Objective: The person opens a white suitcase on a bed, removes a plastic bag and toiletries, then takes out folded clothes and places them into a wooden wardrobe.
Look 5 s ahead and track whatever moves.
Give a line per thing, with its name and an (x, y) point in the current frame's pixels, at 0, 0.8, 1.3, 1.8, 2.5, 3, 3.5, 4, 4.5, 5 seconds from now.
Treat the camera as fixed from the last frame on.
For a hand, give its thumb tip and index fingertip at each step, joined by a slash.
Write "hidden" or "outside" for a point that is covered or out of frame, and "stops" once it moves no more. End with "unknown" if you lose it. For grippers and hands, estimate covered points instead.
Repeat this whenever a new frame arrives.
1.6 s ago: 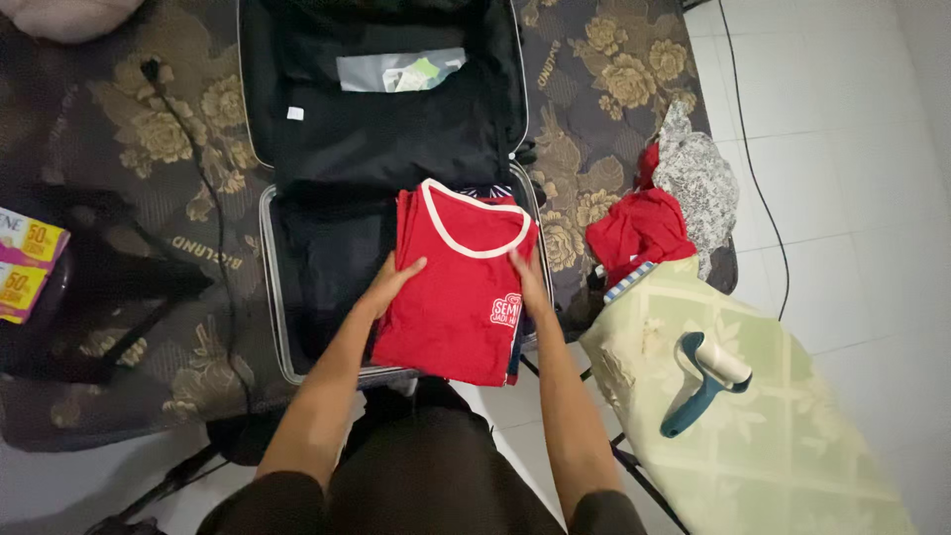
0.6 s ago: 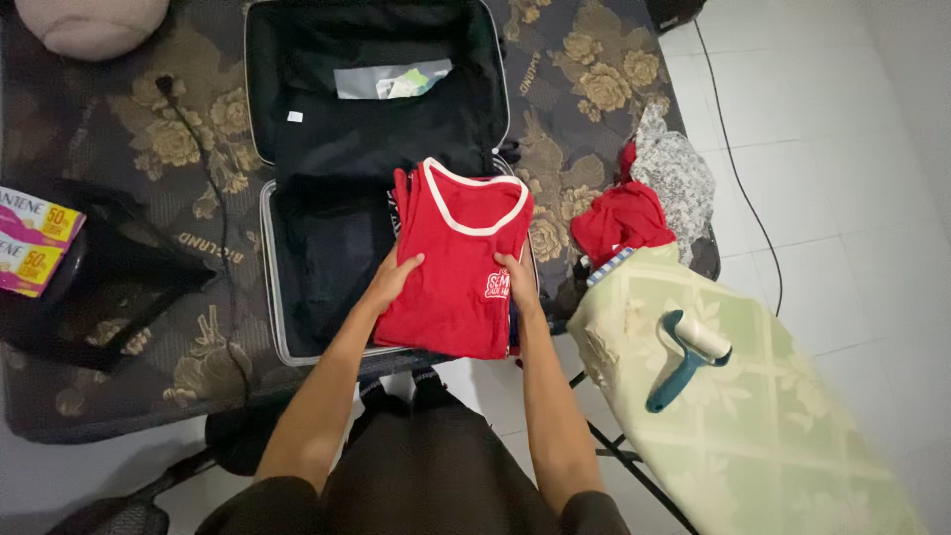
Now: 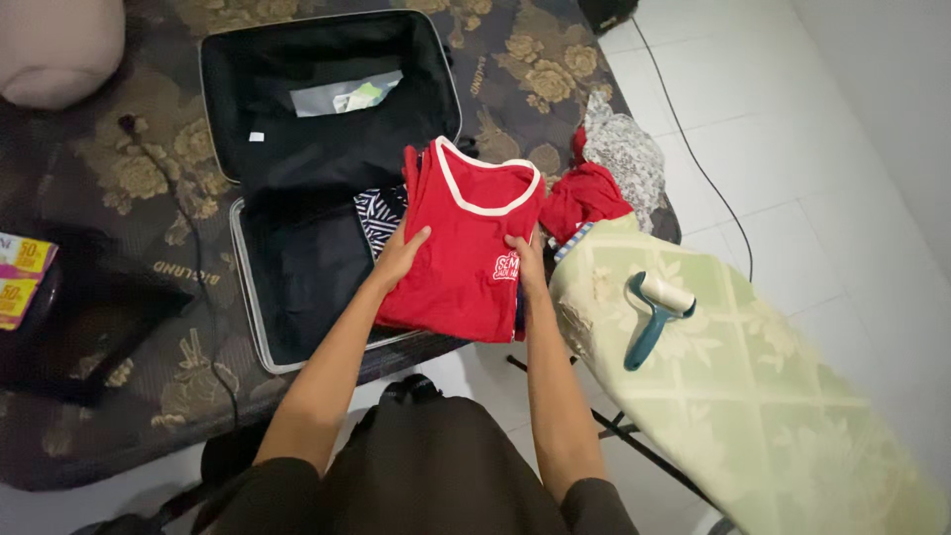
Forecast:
stack of folded clothes with red shirt on top: (464, 245) (471, 271) (543, 306) (609, 382) outside outside outside outside outside outside
left hand: (427, 229)/(418, 206) (437, 242)/(438, 213) (518, 270)/(524, 239) (586, 341)/(600, 305) (688, 519)/(703, 473) outside outside outside outside outside
right hand: (510, 239)/(519, 208) (523, 282)/(544, 252) (596, 332)/(624, 311) (665, 423)/(694, 403) outside outside outside outside outside outside

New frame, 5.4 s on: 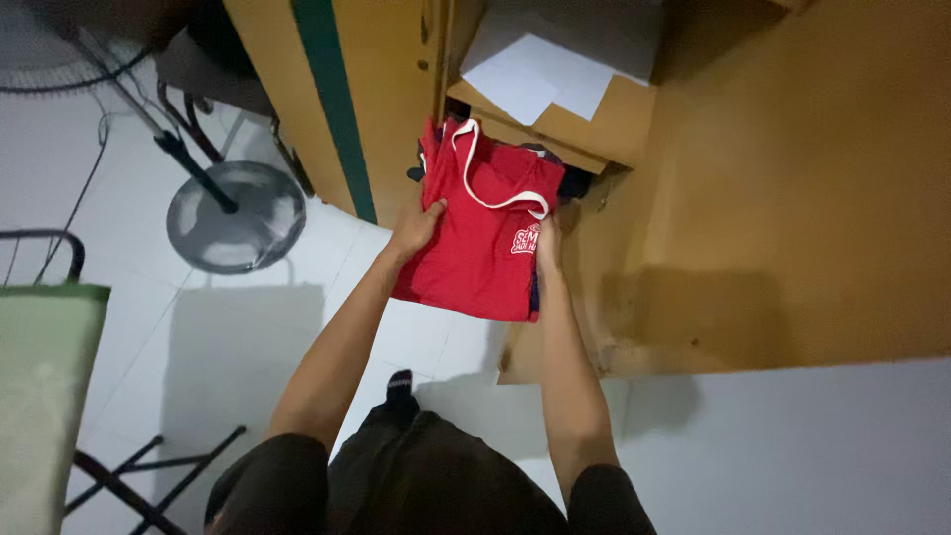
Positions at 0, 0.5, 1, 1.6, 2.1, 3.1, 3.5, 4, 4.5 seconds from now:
stack of folded clothes with red shirt on top: (478, 223) (480, 207) (499, 184) (516, 155) (522, 145) (528, 150) (529, 140) stops
left hand: (443, 200)/(431, 173) (444, 179)/(436, 150) (463, 162)/(453, 136) (483, 129)/(465, 103) (487, 122)/(471, 97) (492, 120)/(478, 95) (498, 115)/(482, 89) (500, 121)/(480, 87) (495, 123)/(480, 94)
right hand: (545, 206)/(547, 190) (550, 193)/(553, 178) (567, 172)/(568, 162) (580, 131)/(581, 122) (584, 118)/(581, 119) (585, 126)/(590, 129) (592, 117)/(592, 113) (586, 109)/(588, 113) (577, 112)/(580, 106)

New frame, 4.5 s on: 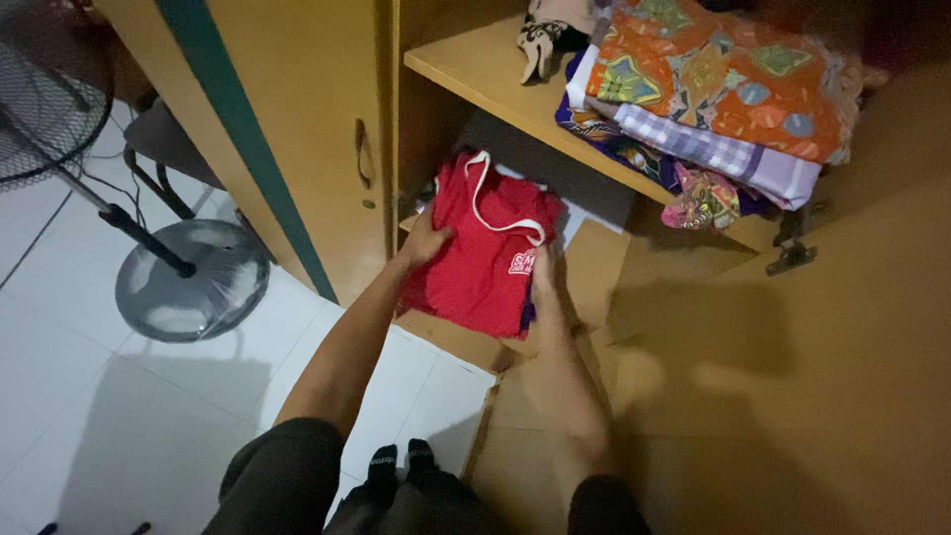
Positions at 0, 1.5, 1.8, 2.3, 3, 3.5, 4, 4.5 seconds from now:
stack of folded clothes with red shirt on top: (480, 247) (469, 254) (470, 247) (460, 253) stops
left hand: (450, 231)/(439, 197) (368, 285)/(403, 281) (411, 283)/(409, 278) (412, 281)/(404, 272) (415, 280)/(405, 271) (421, 283)/(399, 275) (420, 286)/(392, 281) (418, 288)/(395, 283)
right hand: (536, 231)/(542, 221) (518, 253)/(528, 251) (514, 250)/(527, 254) (543, 243)/(519, 235) (545, 221)/(537, 221) (458, 253)/(457, 232) (474, 212)/(486, 190) (431, 222)/(434, 197)

